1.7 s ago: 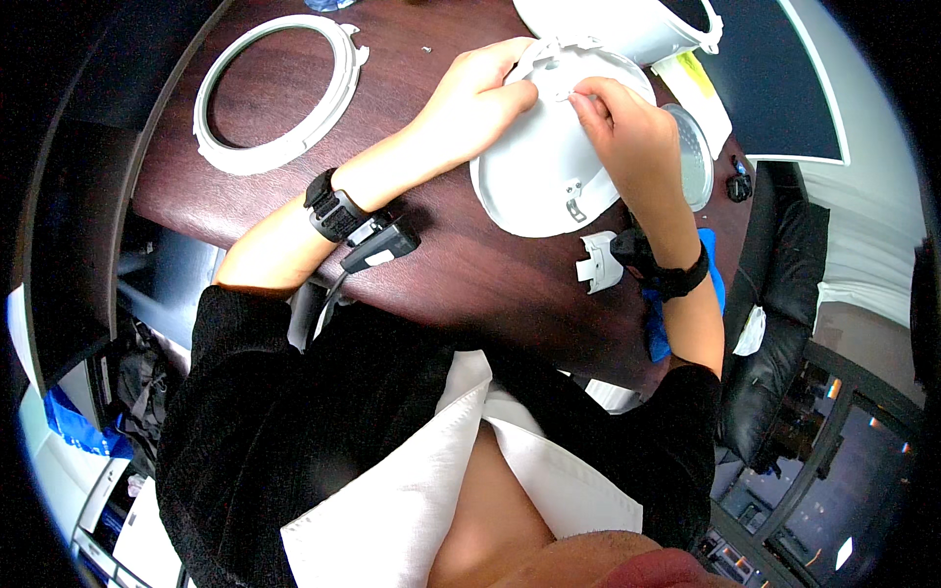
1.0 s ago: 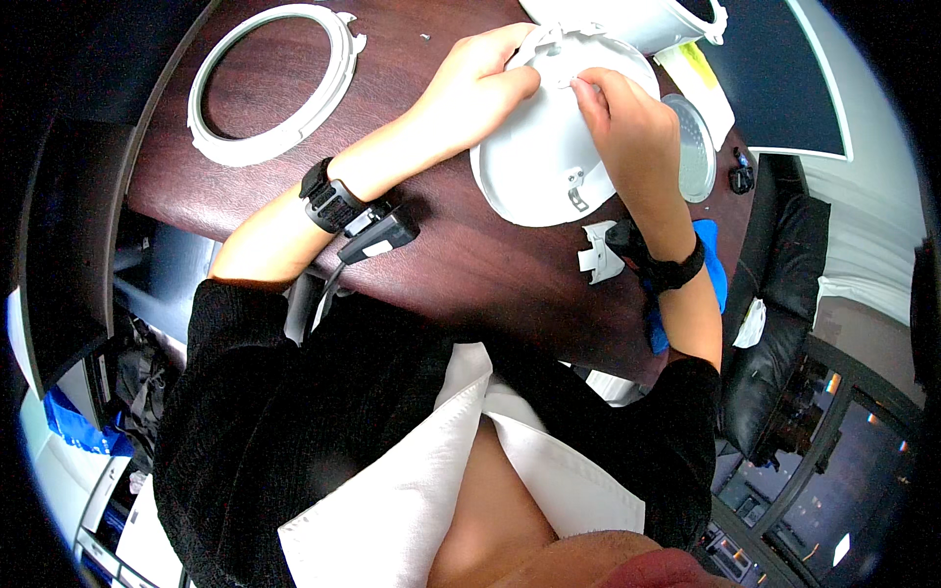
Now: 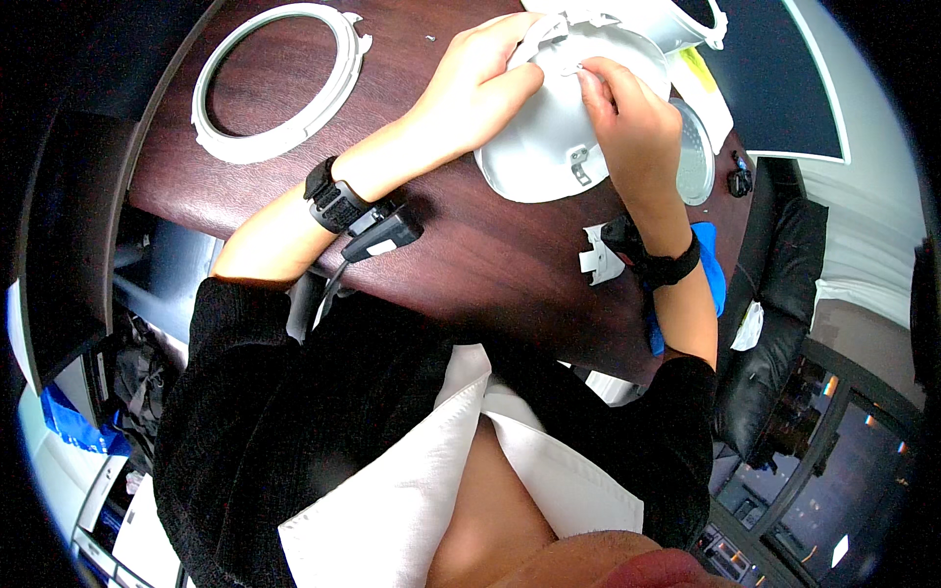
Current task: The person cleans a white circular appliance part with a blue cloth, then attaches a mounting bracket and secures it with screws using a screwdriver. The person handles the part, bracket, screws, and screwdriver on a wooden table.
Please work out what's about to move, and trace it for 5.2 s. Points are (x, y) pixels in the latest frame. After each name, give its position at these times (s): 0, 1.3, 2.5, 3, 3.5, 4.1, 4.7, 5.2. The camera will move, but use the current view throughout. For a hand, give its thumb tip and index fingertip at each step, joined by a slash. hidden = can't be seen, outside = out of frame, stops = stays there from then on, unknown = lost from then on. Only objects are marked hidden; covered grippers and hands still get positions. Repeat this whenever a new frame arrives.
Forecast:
white round appliance lid: (569, 107) (567, 109) (571, 113) (553, 104) (550, 112) (550, 112) (550, 112) (550, 120)
small metal screw: (429, 38) (429, 38) (429, 38) (429, 38) hidden hidden (552, 59) hidden
left hand: (534, 67)/(560, 27) (522, 67)/(554, 23) (523, 74)/(561, 27) (503, 61)/(532, 33) (464, 14)/(461, 17) (440, 26)/(431, 24) (542, 60)/(538, 48) (495, 33)/(488, 29)
right hand: (581, 78)/(587, 67) (574, 73)/(587, 76) (572, 75)/(592, 82) (624, 79)/(623, 101) (612, 118)/(616, 130) (627, 123)/(634, 135) (551, 60)/(539, 72) (536, 65)/(534, 73)

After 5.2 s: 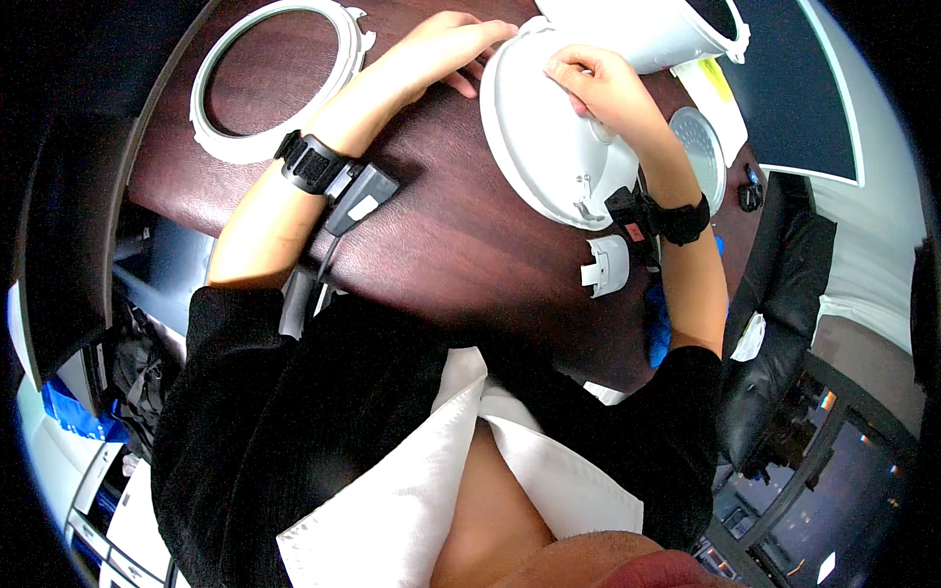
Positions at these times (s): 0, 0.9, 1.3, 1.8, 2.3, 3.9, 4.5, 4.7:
white round appliance lid: (559, 126) (577, 110) (583, 113) (581, 115) (580, 122) (547, 143) (555, 153) (560, 148)
left hand: (505, 33)/(499, 28) (520, 85)/(569, 21) (522, 89)/(574, 27) (527, 89)/(580, 29) (528, 91)/(578, 31) (508, 72)/(553, 61) (526, 75)/(521, 97) (535, 72)/(540, 93)
right hand: (548, 69)/(545, 77) (590, 72)/(601, 73) (603, 78)/(610, 77) (600, 78)/(613, 83) (601, 73)/(613, 83) (592, 205)/(600, 199) (602, 204)/(609, 201) (609, 162)/(615, 160)

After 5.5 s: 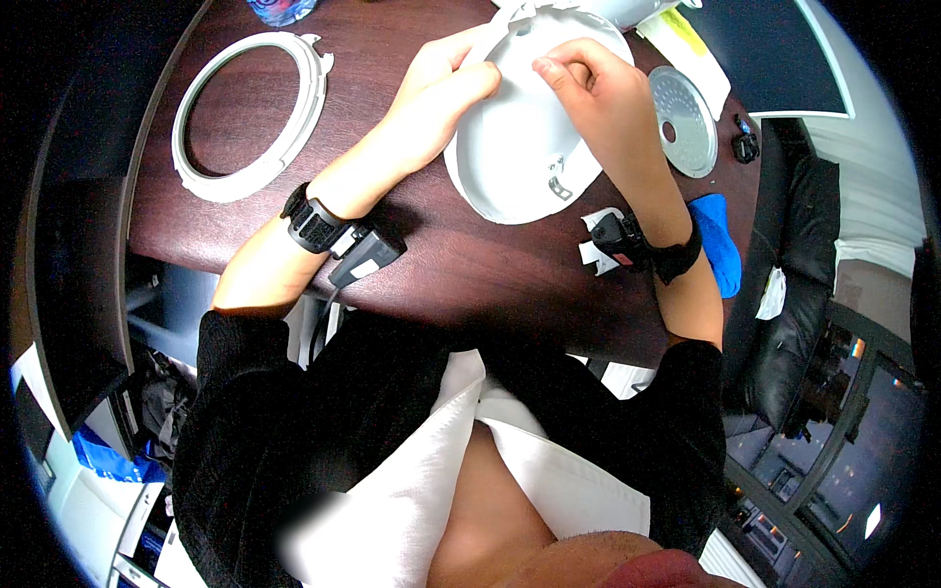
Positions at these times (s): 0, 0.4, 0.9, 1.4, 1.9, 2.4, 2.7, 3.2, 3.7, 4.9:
white round appliance lid: (537, 113) (536, 113) (533, 113) (532, 113) (531, 113) (532, 112) (531, 112) (534, 114) (541, 108) (554, 87)
left hand: (497, 73)/(532, 53) (498, 71)/(535, 49) (497, 70)/(530, 61) (500, 70)/(535, 57) (501, 70)/(533, 61) (503, 69)/(536, 58) (503, 70)/(536, 55) (507, 76)/(542, 53) (506, 98)/(535, 27) (460, 53)/(490, 37)
right hand: (535, 67)/(552, 68) (542, 60)/(548, 56) (537, 70)/(543, 62) (536, 72)/(546, 68) (526, 58)/(553, 70) (541, 69)/(557, 68) (533, 68)/(552, 68) (536, 73)/(559, 74) (540, 59)/(551, 88) (675, 85)/(624, 72)

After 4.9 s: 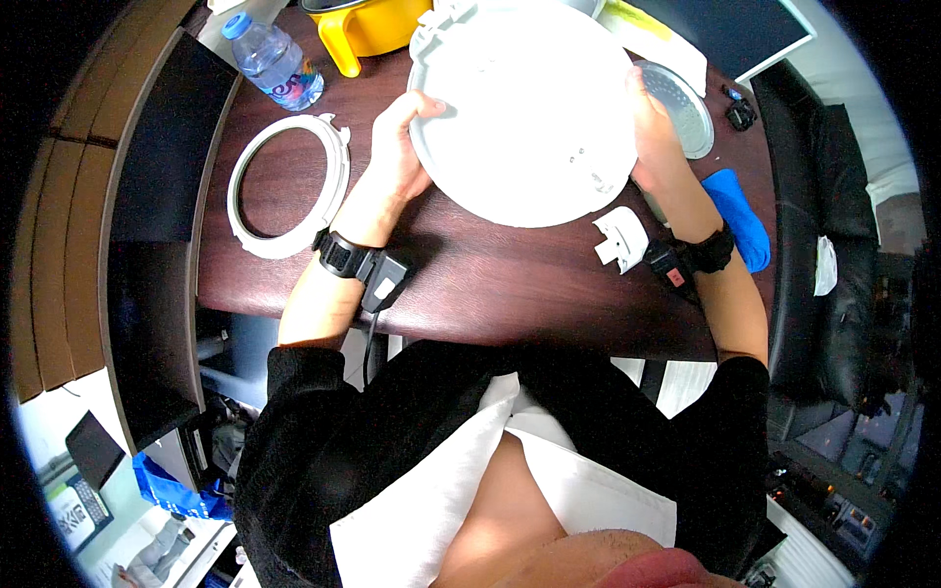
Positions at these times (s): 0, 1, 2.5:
white round appliance lid: (523, 110) (506, 121) (488, 122)
screwdriver with gray-green handle: hidden (638, 176) (601, 116)
small metal screw: hidden (478, 79) (464, 96)
left hand: (432, 105)/(457, 85) (424, 115)/(447, 80) (425, 133)/(449, 87)
right hand: (627, 71)/(586, 78) (647, 204)/(658, 189) (610, 142)/(620, 116)

